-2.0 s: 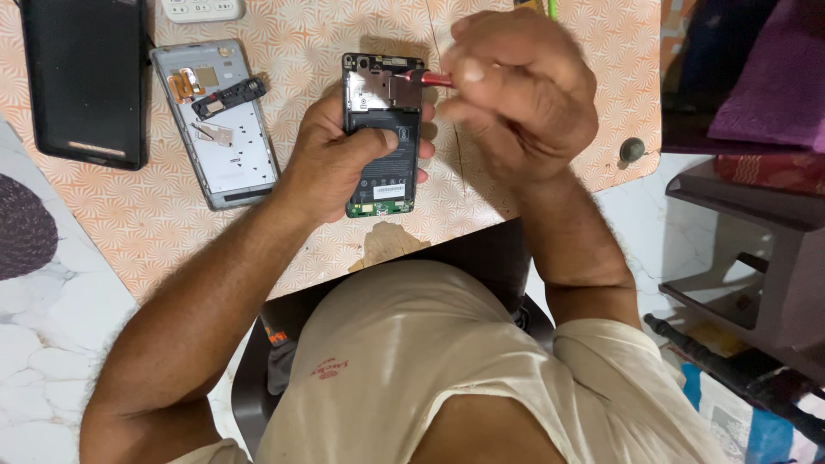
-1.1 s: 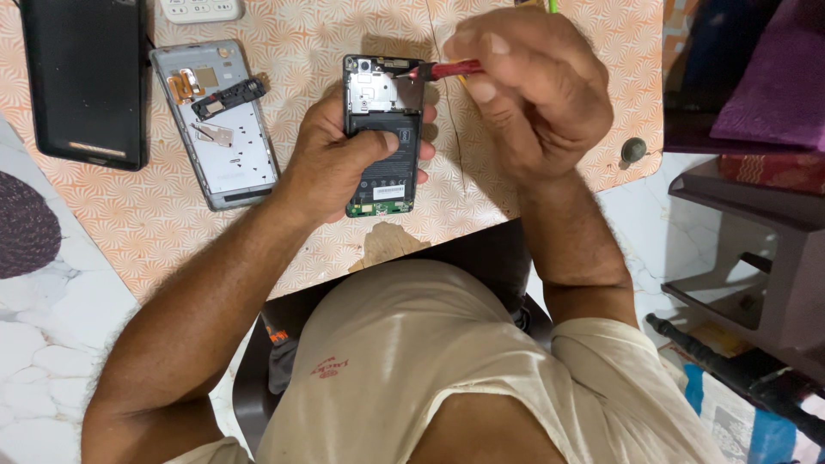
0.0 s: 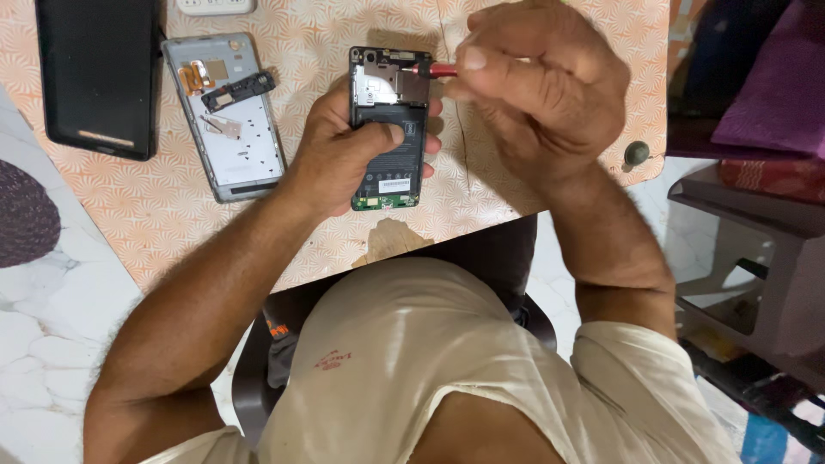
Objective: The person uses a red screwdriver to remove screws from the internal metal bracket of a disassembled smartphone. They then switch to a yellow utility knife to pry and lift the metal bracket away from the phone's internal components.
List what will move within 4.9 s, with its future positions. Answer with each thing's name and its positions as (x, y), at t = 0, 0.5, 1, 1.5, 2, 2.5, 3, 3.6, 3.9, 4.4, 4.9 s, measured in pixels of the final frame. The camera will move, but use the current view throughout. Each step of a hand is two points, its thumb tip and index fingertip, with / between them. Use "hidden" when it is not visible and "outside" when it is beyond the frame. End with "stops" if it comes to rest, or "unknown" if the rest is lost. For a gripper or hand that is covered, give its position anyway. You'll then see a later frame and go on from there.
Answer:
red precision screwdriver: (446, 70) (443, 65) (446, 68) (452, 67) (472, 38) (487, 20) (505, 26) (496, 39) (497, 44) (498, 42) (493, 39)
right hand: (452, 92)/(471, 71) (447, 90)/(470, 58) (461, 79)/(472, 64) (461, 72)/(470, 45) (491, 39)/outside (539, 3)/outside (532, 21)/outside (511, 37)/outside (515, 43)/outside (515, 39)/outside (508, 36)/outside

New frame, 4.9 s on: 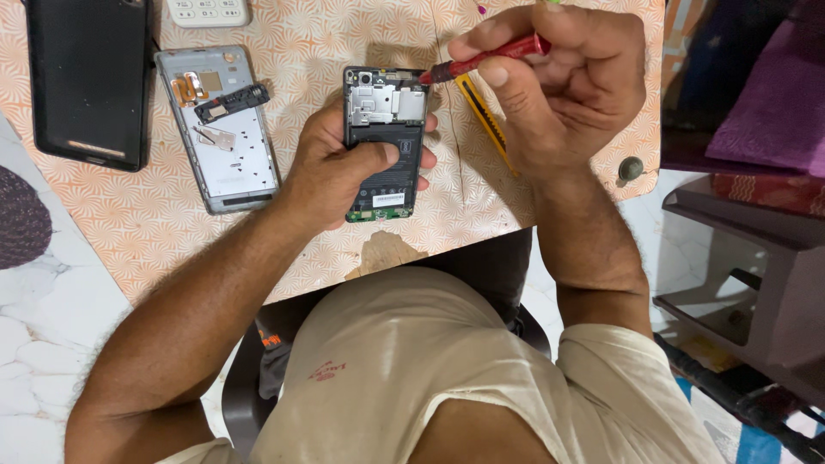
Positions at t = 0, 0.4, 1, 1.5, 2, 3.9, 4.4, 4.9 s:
red precision screwdriver: (482, 59) (480, 37) (488, 32) (482, 40) (463, 36) hidden hidden hidden
left hand: (393, 149)/(413, 103) (392, 151)/(411, 100) (391, 150)/(413, 99) (390, 152)/(411, 99) (391, 152)/(412, 104) (400, 88)/(391, 93) (219, 165)/(228, 153) (378, 212)/(334, 145)
right hand: (497, 56)/(549, 13) (496, 25)/outside (516, 19)/outside (498, 29)/outside (503, 4)/outside unknown

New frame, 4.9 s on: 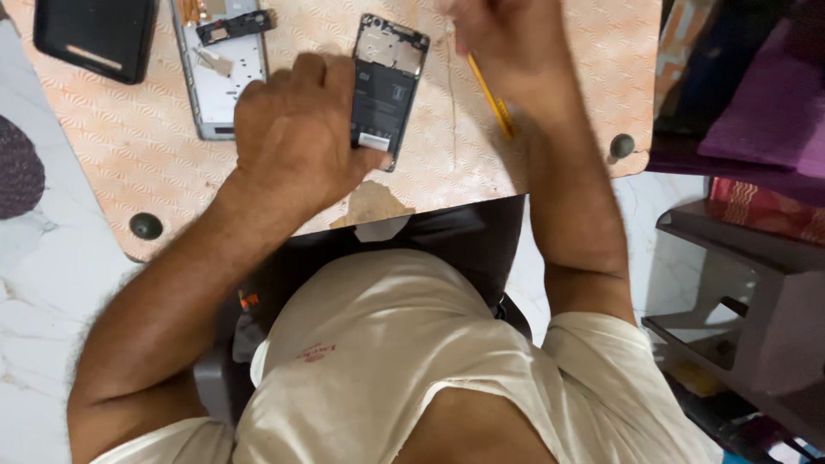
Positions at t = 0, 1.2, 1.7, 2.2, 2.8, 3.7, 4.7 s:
opened smartphone with exposed battery: (384, 93) (390, 57) (396, 37) stops
left hand: (377, 158)/(339, 81) (402, 63)/(419, 33) (403, 55)/(417, 4) (403, 44)/outside (407, 45)/outside stops

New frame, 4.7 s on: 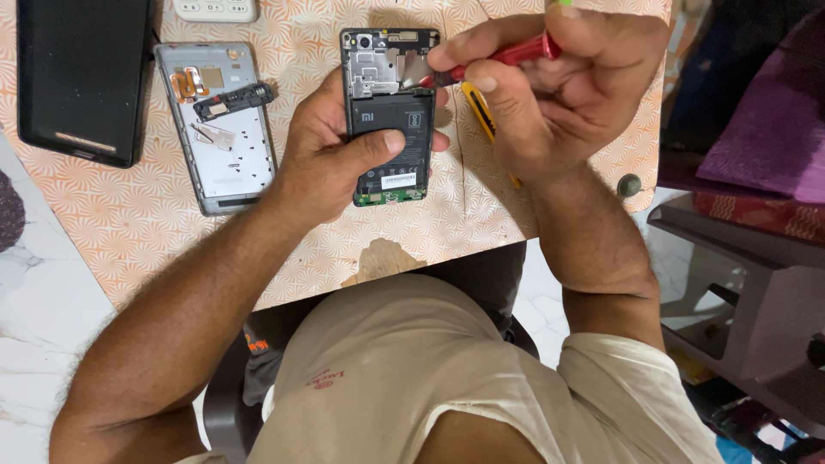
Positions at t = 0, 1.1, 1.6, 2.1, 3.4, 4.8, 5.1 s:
red precision screwdriver: (487, 64) (432, 88) (443, 81) (437, 82) (442, 63) (454, 45) (454, 47)
left hand: (398, 137)/(405, 79) (396, 127)/(400, 66) (396, 127)/(399, 70) (394, 129)/(399, 73) (396, 125)/(400, 62) stops
right hand: (489, 69)/(566, 14) (433, 109)/(448, 84) (449, 93)/(461, 63) (448, 87)/(459, 60) (444, 75)/(463, 28) (470, 42)/(484, 17) (473, 40)/(491, 14)

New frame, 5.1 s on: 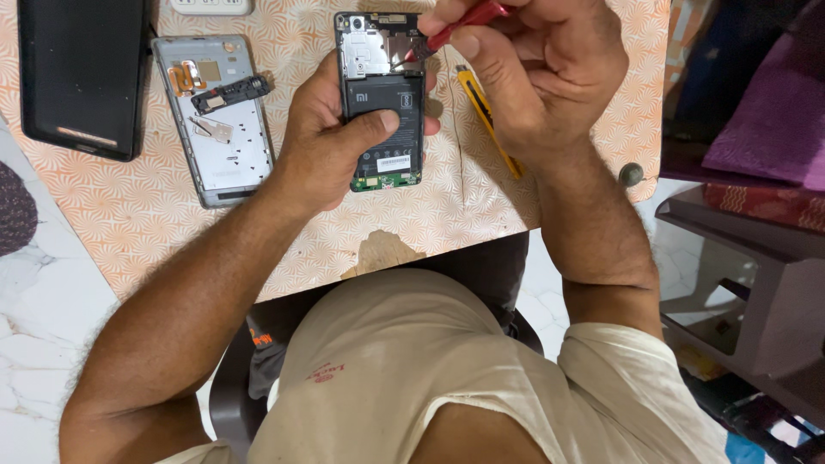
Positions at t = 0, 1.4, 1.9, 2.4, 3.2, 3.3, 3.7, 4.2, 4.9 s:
opened smartphone with exposed battery: (382, 103) (392, 116) (392, 116) (380, 120) (394, 129) (403, 132) (334, 89) (393, 80) (373, 79)
red precision screwdriver: (451, 31) hidden hidden hidden (469, 43) (491, 27) hidden hidden outside
left hand: (395, 116)/(399, 51) (398, 88)/(359, 53) (221, 154)/(211, 146) (368, 219)/(355, 159) (410, 180)/(369, 67) (405, 145)/(427, 121) (317, 101)/(363, 50) (372, 89)/(412, 43) (372, 99)/(397, 38)

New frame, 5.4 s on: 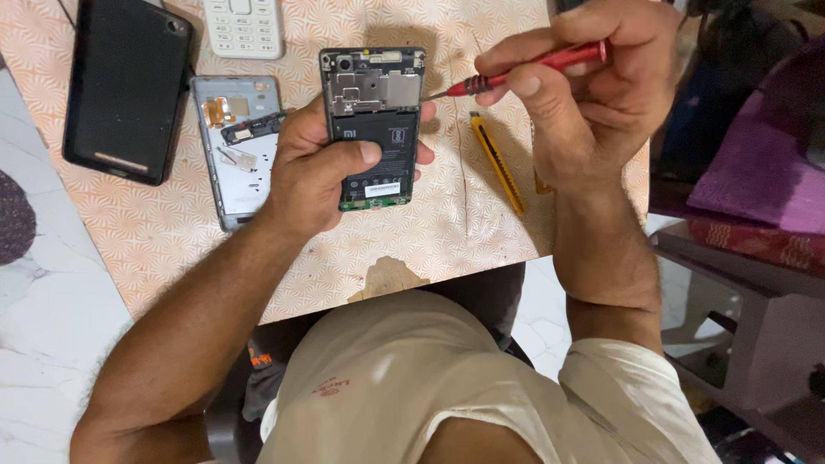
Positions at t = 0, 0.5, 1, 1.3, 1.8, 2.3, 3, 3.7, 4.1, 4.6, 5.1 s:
opened smartphone with exposed battery: (374, 129) (386, 129) (398, 138) stops
red precision screwdriver: (525, 72) (485, 96) (472, 99) (456, 103) (451, 107) (452, 111) (446, 113) (427, 117) (412, 118) (409, 111) (399, 112)
left hand: (374, 151)/(395, 93) (374, 159)/(403, 95) (384, 168)/(423, 102) (383, 167)/(421, 107) (387, 161)/(423, 114) (390, 156)/(416, 100) (389, 155)/(417, 105) (390, 150)/(413, 111) (388, 147)/(410, 110) (386, 145)/(411, 107) (386, 145)/(410, 103)
right hand: (525, 70)/(576, 27) (488, 99)/(540, 55) (477, 102)/(525, 57) (465, 105)/(501, 65) (462, 112)/(496, 71) (457, 115)/(492, 77) (452, 123)/(486, 84) (414, 135)/(455, 86) (414, 132)/(449, 97) (421, 123)/(440, 96) (416, 142)/(428, 99)

